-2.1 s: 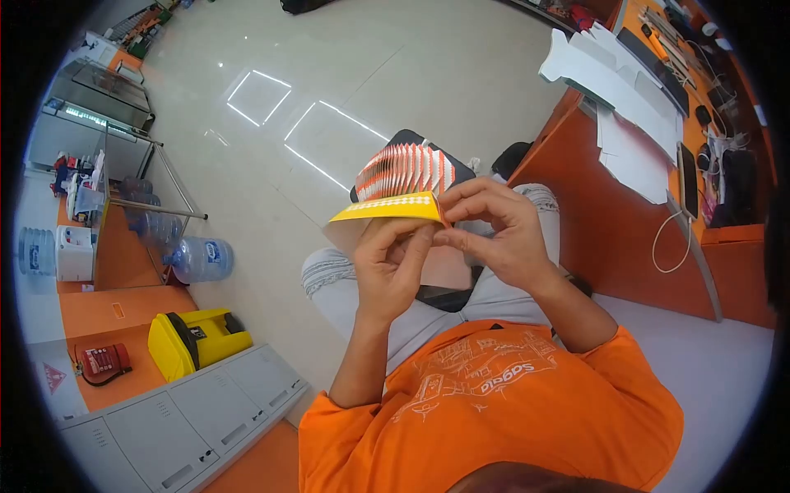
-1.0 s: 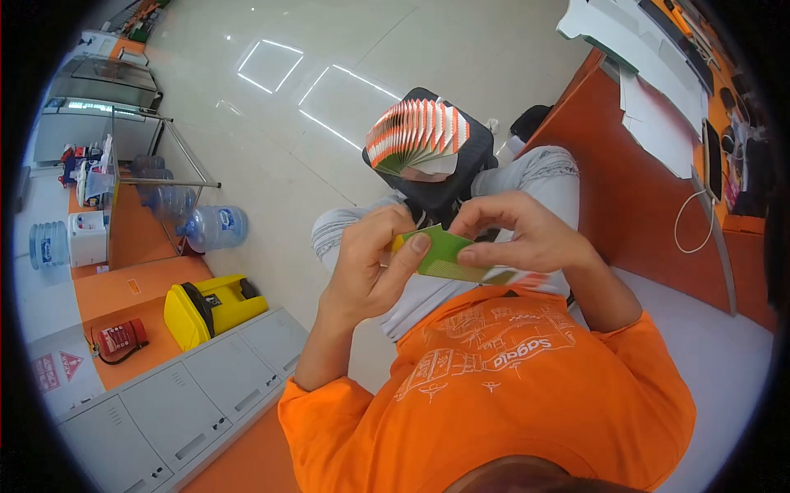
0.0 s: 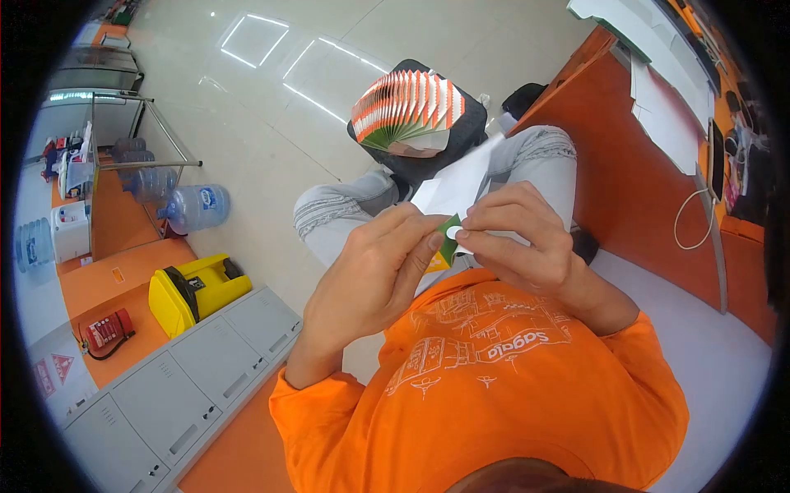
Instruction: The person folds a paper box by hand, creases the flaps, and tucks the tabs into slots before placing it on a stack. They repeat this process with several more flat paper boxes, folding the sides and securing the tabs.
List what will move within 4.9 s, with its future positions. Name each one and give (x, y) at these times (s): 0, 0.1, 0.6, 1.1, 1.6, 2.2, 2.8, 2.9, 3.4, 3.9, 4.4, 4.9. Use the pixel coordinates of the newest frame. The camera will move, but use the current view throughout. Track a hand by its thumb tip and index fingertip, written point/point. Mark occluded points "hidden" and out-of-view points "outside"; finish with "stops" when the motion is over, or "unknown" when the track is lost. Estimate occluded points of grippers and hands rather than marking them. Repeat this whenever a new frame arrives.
printed yellow, orange and white paper box: (447, 216) (449, 211) (443, 224) (432, 222) (424, 201) (443, 213) (430, 223) (418, 230) (394, 247) (392, 255) (390, 265) (386, 261)
left hand: (438, 240)/(446, 224) (440, 239)/(452, 220) (432, 241)/(437, 227) (435, 256)/(434, 242) (457, 292)/(457, 290) (460, 194)/(438, 221) (460, 232)/(467, 221) (461, 236)/(466, 225) (447, 261)/(448, 225) (448, 263)/(448, 224) (449, 268)/(447, 227) (452, 269)/(452, 229)
right hand: (474, 246)/(469, 232) (473, 248)/(469, 232) (468, 239)/(460, 227) (460, 242)/(453, 230) (466, 241)/(485, 235) (476, 264)/(483, 263) (511, 228)/(514, 232) (503, 231)/(503, 232) (492, 235)/(491, 232) (484, 241)/(482, 235) (485, 244)/(485, 233) (476, 231)/(476, 213)

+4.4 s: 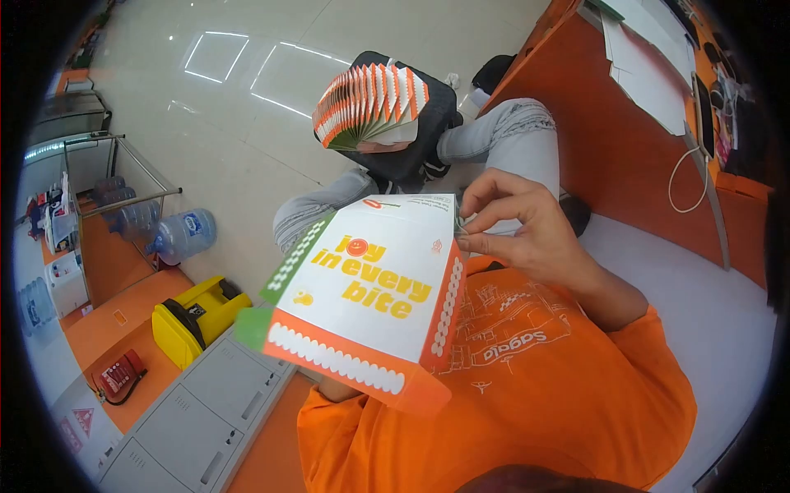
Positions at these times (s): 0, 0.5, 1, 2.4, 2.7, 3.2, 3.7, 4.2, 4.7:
printed yellow, orange and white paper box: (368, 281) (363, 279) (429, 190) (400, 281) (429, 271) (443, 272) (437, 268) (432, 270) (432, 260)
left hand: (432, 272)/(424, 230) (436, 272)/(429, 231) (414, 278)/(410, 239) (421, 294)/(418, 297) (458, 282)/(456, 288) (472, 287)/(467, 287) (465, 274)/(462, 277) (466, 275)/(463, 277) (463, 264)/(463, 260)
right hand: (464, 246)/(462, 235) (452, 236)/(449, 216) (441, 209)/(430, 197) (458, 277)/(447, 273) (456, 267)/(464, 256) (485, 261)/(490, 259) (478, 261)/(479, 258) (477, 270)/(478, 271) (475, 281)/(475, 269)

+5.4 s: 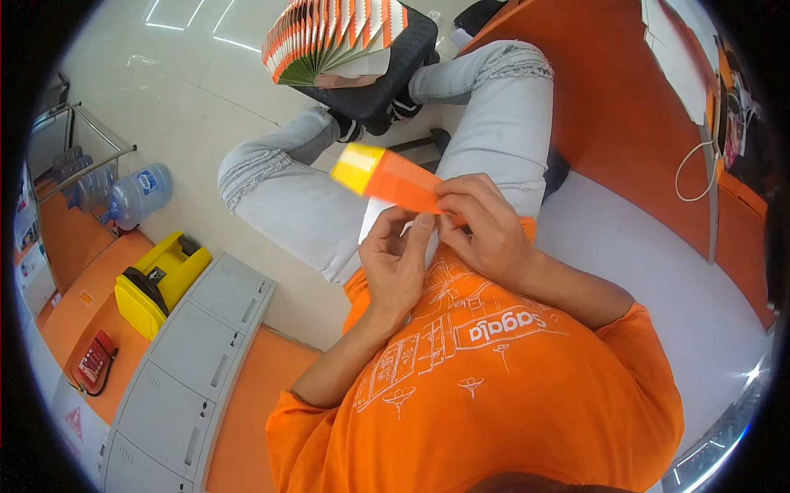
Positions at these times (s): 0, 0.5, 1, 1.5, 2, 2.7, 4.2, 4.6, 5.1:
printed yellow, orange and white paper box: (393, 191) (380, 184) (371, 160) (365, 154) (367, 142) (355, 134) (333, 126) (324, 118) (310, 126)
left hand: (426, 217)/(425, 206) (424, 195)/(424, 186) (407, 195)/(407, 171) (405, 186)/(400, 162) (400, 173)/(394, 144) (399, 161)/(394, 140) (404, 184)/(393, 145) (394, 187)/(398, 148) (383, 181)/(382, 152)
right hand: (445, 220)/(446, 204) (443, 220)/(443, 204) (437, 213)/(439, 193) (429, 208)/(432, 189) (427, 187)/(432, 171) (418, 193)/(420, 167) (438, 166)/(426, 166) (437, 165)/(427, 169) (426, 154)/(429, 171)

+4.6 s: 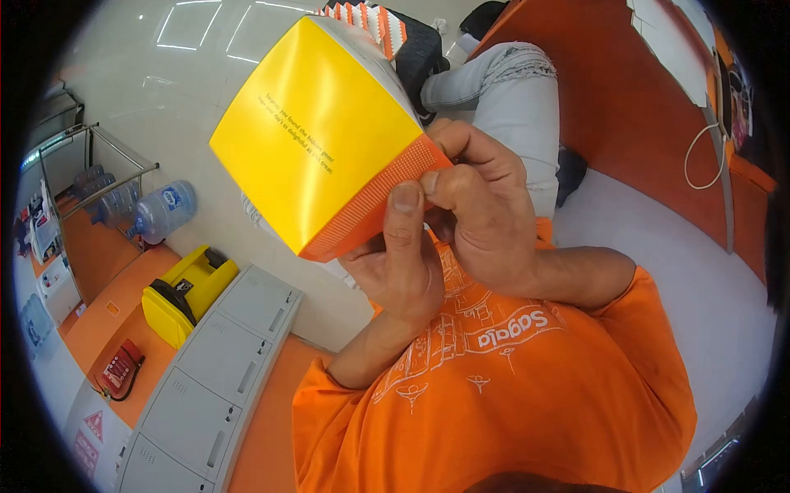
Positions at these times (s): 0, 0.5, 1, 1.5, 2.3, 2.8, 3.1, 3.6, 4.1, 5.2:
printed yellow, orange and white paper box: (323, 138) (312, 145) (319, 126) (315, 129) (400, 61) (453, 132) (433, 227) (435, 232) (430, 236) (418, 247)
left hand: (388, 194)/(392, 159) (379, 189)/(380, 163) (381, 198)/(373, 162) (393, 204)/(364, 163) (512, 181)/(454, 74) (453, 190)/(449, 189) (453, 217)/(459, 216) (457, 224)/(460, 220) (442, 236)/(444, 229) (416, 284)/(414, 271)
right hand: (425, 172)/(417, 176) (416, 163)/(420, 177) (429, 159)/(433, 169) (428, 175)/(433, 181) (525, 110)/(535, 88) (495, 160)/(490, 160) (480, 203)/(478, 202) (472, 209)/(472, 207) (468, 226)/(464, 213) (444, 275)/(434, 259)

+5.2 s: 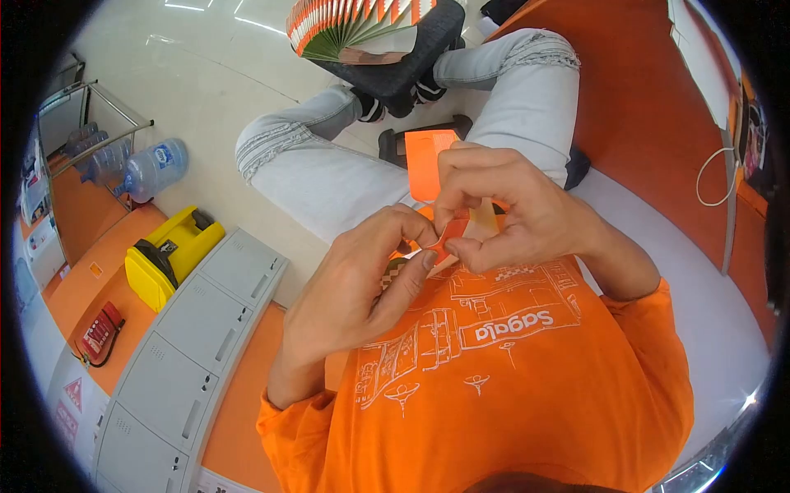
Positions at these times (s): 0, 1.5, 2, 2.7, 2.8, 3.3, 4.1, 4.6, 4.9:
printed yellow, orange and white paper box: (434, 216) (430, 225) (435, 219) (454, 239) (455, 228) (452, 211) (449, 176) (443, 208) (444, 214)
left hand: (429, 256)/(427, 242) (430, 267)/(429, 251) (431, 272)/(430, 256) (459, 306)/(460, 298) (458, 287)/(456, 284) (460, 270)/(455, 269) (476, 238)/(461, 226) (463, 220)/(460, 224) (468, 221)/(468, 224)
right hand: (460, 249)/(453, 230) (466, 255)/(468, 246) (466, 250)/(463, 239) (518, 236)/(510, 226) (531, 242)/(523, 232) (520, 239)/(514, 218) (499, 200)/(493, 168) (491, 207)/(492, 179) (488, 220)/(494, 206)

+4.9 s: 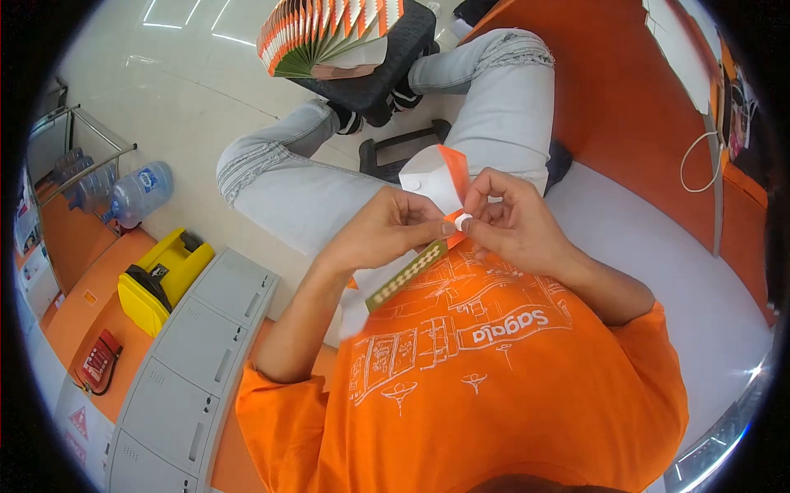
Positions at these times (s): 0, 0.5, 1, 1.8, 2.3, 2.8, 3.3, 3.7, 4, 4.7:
printed yellow, orange and white paper box: (422, 228) (419, 236) (399, 241) (365, 184) (365, 194) (401, 174) (406, 196) (414, 181) (415, 219) (397, 200)
left hand: (447, 232)/(448, 235) (450, 235)/(453, 232) (438, 232)/(439, 224) (422, 202)/(428, 187) (414, 221)/(413, 180) (337, 224)/(241, 183) (365, 199)/(358, 197) (422, 204)/(420, 197) (419, 193)/(415, 188) (405, 197)/(404, 185)
right hand: (466, 231)/(471, 216) (466, 227)/(481, 223) (456, 228)/(470, 226) (429, 214)/(439, 191) (415, 178)/(426, 159) (418, 163)/(420, 151) (467, 100)/(462, 103) (434, 152)/(415, 129) (423, 223)/(403, 170) (452, 193)/(444, 185)

